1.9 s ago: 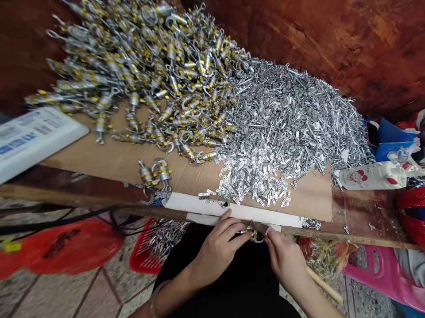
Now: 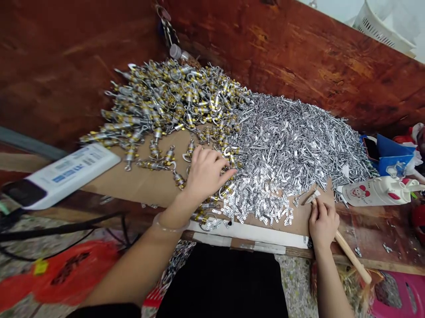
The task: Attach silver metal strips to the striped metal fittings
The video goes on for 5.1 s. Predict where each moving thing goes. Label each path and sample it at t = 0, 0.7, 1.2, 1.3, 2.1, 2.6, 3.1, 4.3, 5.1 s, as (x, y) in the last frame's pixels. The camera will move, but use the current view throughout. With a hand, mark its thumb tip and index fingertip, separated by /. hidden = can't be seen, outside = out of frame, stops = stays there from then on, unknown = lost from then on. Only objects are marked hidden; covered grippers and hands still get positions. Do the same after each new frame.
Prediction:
yellow-striped metal hook fitting: hidden (228, 203) (242, 236) (241, 244) (237, 262) (249, 268) (252, 266) (253, 256) (250, 257)
small silver metal strip: hidden hidden hidden hidden hidden hidden hidden (270, 221) (257, 249)
left hand: (235, 170)/(228, 168) (226, 208)/(224, 201) (238, 240)/(246, 239) (235, 249)/(244, 247) (230, 269)/(241, 266) (244, 276)/(253, 269) (246, 265)/(252, 265) (251, 258)/(257, 248) (250, 257)/(252, 256)
right hand: (315, 205)/(317, 199) (315, 204)/(317, 199) (315, 204)/(317, 199) (315, 204)/(317, 199) (267, 217)/(268, 220) (262, 279)/(255, 295) (261, 273)/(258, 274) (272, 220)/(273, 223) (260, 250)/(256, 252)

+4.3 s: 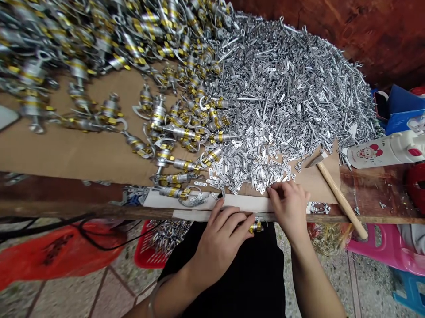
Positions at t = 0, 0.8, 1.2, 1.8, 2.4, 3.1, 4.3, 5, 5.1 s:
wooden-handled hammer: (339, 195) (339, 195) (339, 195) (339, 195) (319, 251) (345, 219) (341, 209) stops
yellow-striped metal hook fitting: (253, 227) (249, 228) (250, 226) (254, 227) (253, 227) (255, 227) (257, 237) (257, 228) (257, 227)
small silver metal strip: (270, 189) (257, 219) (255, 217) (257, 218) (256, 218) (257, 219) hidden hidden hidden
left hand: (251, 228)/(257, 218) (249, 229)/(252, 227) (250, 228)/(252, 227) (251, 228)/(253, 227) (249, 228)/(253, 227) (250, 228)/(253, 227) (250, 237)/(255, 237) (253, 233)/(258, 221) (252, 230)/(258, 220)
right hand: (272, 188)/(274, 191) (261, 220)/(256, 222) (260, 215)/(255, 217) (293, 186)/(294, 183) (301, 227)/(298, 217) (326, 182)/(329, 172) (272, 239)/(268, 235) (264, 218)/(262, 221) (267, 211)/(265, 212)

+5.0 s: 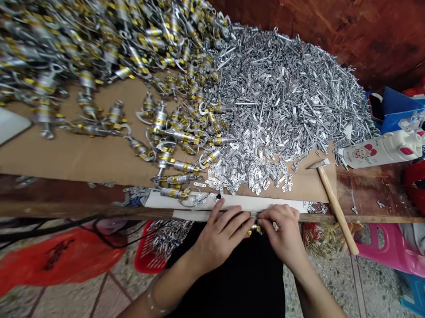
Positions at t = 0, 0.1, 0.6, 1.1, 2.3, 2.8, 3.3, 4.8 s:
wooden-handled hammer: (336, 207) (336, 207) (336, 207) (336, 207) (308, 263) (340, 203) (337, 201) (337, 201)
small silver metal strip: hidden hidden (265, 206) (256, 215) (254, 216) (257, 218) (253, 218) hidden
left hand: (250, 233)/(255, 221) (249, 230)/(255, 219) (249, 228)/(254, 221) (248, 229)/(252, 227) (248, 229)/(253, 227) (249, 230)/(258, 228) (242, 236)/(253, 232) (244, 231)/(249, 234)
right hand: (261, 218)/(259, 221) (264, 211)/(262, 211) (268, 201)/(263, 206) (259, 219)/(259, 221) (276, 228)/(268, 221) (317, 168)/(321, 164) (276, 203)/(274, 206) (264, 232)/(263, 226)

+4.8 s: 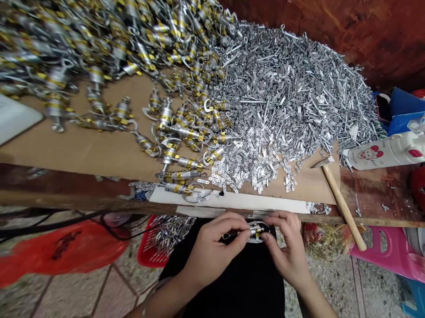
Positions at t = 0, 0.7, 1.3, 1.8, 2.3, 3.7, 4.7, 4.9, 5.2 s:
wooden-handled hammer: (342, 203) (342, 203) (342, 203) (342, 203) (342, 203) (313, 260) (342, 219) stops
yellow-striped metal hook fitting: (252, 232) (253, 235) (256, 225) (256, 224) (255, 224) (254, 226) hidden hidden hidden
yellow-striped metal hook fitting: (216, 154) (216, 154) (216, 154) (216, 154) (216, 154) (216, 154) (216, 154) (216, 153) (221, 177)
small silver metal strip: hidden hidden (268, 181) (273, 195) (272, 194) (255, 216) hidden hidden hidden
left hand: (246, 229)/(251, 233) (249, 235)/(256, 230) (250, 227)/(257, 217) (248, 227)/(257, 219) (249, 227)/(254, 224) (248, 227)/(254, 226) (179, 219)/(187, 212) (220, 161)/(220, 148) (230, 154)/(240, 134)
right hand: (266, 231)/(264, 225) (260, 225)/(258, 231) (271, 183)/(270, 186) (275, 195)/(272, 195) (277, 196)/(273, 195) (274, 230)/(267, 221) (326, 179)/(329, 171) (321, 186)/(324, 177) (297, 188)/(293, 182)

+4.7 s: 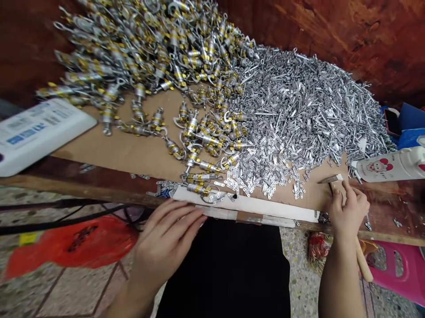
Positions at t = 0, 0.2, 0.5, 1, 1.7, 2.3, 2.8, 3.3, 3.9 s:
yellow-striped metal hook fitting: (230, 160) (232, 159) (237, 181) (247, 232) (265, 240) (265, 243) (263, 230) stops
small silver metal strip: hidden hidden hidden hidden hidden hidden hidden (269, 188) (262, 219)
left hand: (198, 217)/(206, 211) (236, 166)/(236, 155) (248, 160)/(258, 143) (250, 235)/(250, 228) (258, 244)/(266, 246) (263, 241)/(268, 244) (259, 230)/(265, 221) (260, 229)/(266, 222) (259, 229)/(263, 229)
right hand: (334, 189)/(338, 181) (330, 196)/(333, 186) (306, 195)/(303, 190) (283, 201)/(279, 203) (275, 258)/(272, 248) (274, 243)/(271, 243) (270, 218)/(272, 215) (270, 183)/(269, 187) (266, 220)/(261, 223)

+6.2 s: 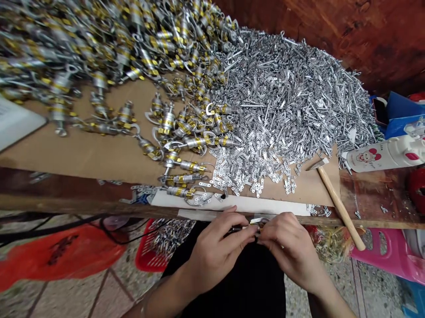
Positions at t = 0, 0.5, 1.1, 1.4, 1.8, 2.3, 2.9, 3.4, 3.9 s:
small silver metal strip: hidden hidden hidden hidden (262, 183) (279, 199) (259, 216) (258, 217) hidden
small silver metal strip: hidden hidden hidden hidden hidden (274, 194) (277, 196) (275, 193) (255, 215)
left hand: (247, 232)/(258, 228) (248, 234)/(255, 235) (253, 240)/(257, 229) (250, 231)/(255, 220) (251, 227)/(258, 218) (251, 228)/(256, 226) (251, 229)/(258, 225) (251, 228)/(256, 227) (251, 228)/(255, 228)
right hand: (264, 238)/(261, 242) (268, 235)/(263, 234) (263, 229)/(260, 235) (260, 221)/(260, 222) (264, 182)/(260, 184) (281, 200)/(276, 199) (265, 216)/(260, 219) (279, 195)/(276, 192) (264, 222)/(253, 215)

